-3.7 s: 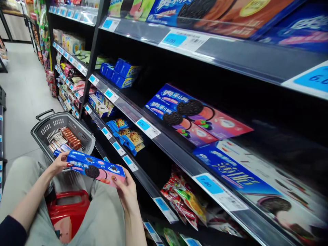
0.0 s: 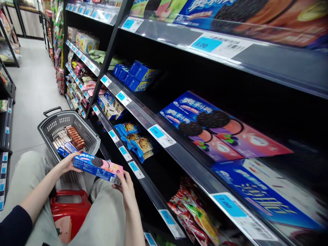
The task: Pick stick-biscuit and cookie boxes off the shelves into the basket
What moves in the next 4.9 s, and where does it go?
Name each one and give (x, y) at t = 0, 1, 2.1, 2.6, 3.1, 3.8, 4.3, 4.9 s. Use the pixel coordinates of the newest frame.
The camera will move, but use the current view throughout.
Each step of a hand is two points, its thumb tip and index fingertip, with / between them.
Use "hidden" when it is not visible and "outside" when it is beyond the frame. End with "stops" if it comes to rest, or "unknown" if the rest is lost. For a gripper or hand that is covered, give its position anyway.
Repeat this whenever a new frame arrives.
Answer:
blue and pink Oreo box: (98, 168) (70, 144) hidden hidden (63, 152) stops
blue and pink Oreo box: hidden hidden hidden hidden (172, 177) (93, 171) (84, 176) (99, 165)
right hand: (116, 170)/(117, 171) (77, 153)/(80, 148) unknown

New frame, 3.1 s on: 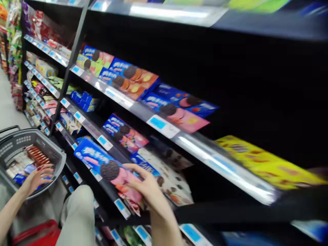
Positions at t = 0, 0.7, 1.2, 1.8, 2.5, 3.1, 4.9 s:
blue and pink Oreo box: (109, 169) (60, 185) (51, 193) (65, 178) (64, 180) (55, 173) hidden
left hand: (41, 167)/(51, 166) (43, 171)/(45, 170) (44, 171)/(46, 173) (43, 171)/(48, 163) (48, 165)/(50, 184) (37, 160)/(36, 154) unknown
right hand: (125, 177)/(124, 168) (64, 204)/(76, 177) (44, 201)/(61, 178) (76, 189)/(82, 172) (79, 176)/(79, 182) (65, 181)/(65, 174) (203, 112)/(206, 115)

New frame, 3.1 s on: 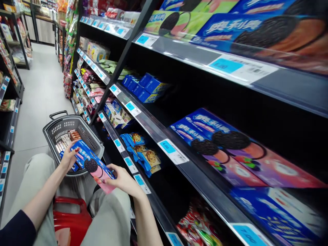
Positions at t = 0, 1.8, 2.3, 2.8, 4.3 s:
blue and pink Oreo box: (93, 165) hidden hidden hidden (67, 160)
blue and pink Oreo box: outside outside hidden (154, 218) (104, 173)

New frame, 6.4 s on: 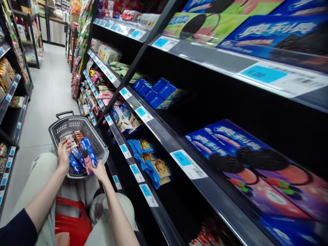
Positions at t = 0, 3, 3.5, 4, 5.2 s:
blue and pink Oreo box: (88, 155) hidden hidden (82, 161) (82, 161)
blue and pink Oreo box: hidden (119, 187) (99, 184) (93, 188) (99, 179)
left hand: (67, 142)/(67, 140) (82, 164)/(95, 158) (92, 160)/(98, 161) (91, 159)/(99, 161) (101, 187)/(103, 169)
right hand: (89, 168)/(94, 163) (147, 210)/(156, 201) (109, 214)/(131, 192) (99, 214)/(116, 194) unknown

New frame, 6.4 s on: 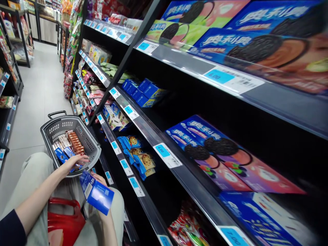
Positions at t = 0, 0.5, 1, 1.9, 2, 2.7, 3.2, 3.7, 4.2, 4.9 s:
blue and pink Oreo box: (96, 192) (92, 197) (91, 179) (80, 183) (80, 184) (94, 177) (91, 173) (102, 174) (106, 172) (105, 173)
left hand: (84, 156)/(88, 158) (90, 165)/(91, 171) (80, 151)/(79, 150) (68, 147)/(79, 146) (68, 146)/(79, 146) (78, 152)/(81, 144) (91, 181)/(94, 160) (77, 153)/(82, 150) (83, 156)/(85, 156) (84, 157)/(87, 156)
right hand: (96, 182)/(93, 174) (90, 185)/(91, 175) (103, 200)/(102, 185) (82, 209)/(79, 204) (86, 207)/(91, 194) (110, 189)/(109, 181) (102, 176)/(95, 180) (109, 191)/(121, 184) (126, 181)/(121, 180) (128, 183)/(121, 182)

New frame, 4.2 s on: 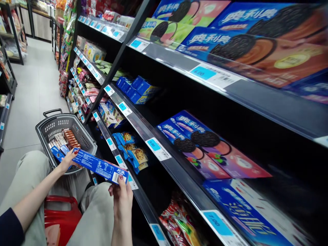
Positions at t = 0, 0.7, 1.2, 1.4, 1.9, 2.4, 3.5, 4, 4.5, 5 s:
left hand: (78, 152)/(80, 152) (79, 153)/(83, 152) (84, 156)/(83, 156) (85, 158)/(84, 155) (83, 156)/(81, 160) (81, 154)/(81, 161) (80, 151)/(80, 163) stops
right hand: (119, 174)/(116, 174) (122, 176)/(115, 175) (114, 183)/(107, 179) (117, 183)/(110, 178) stops

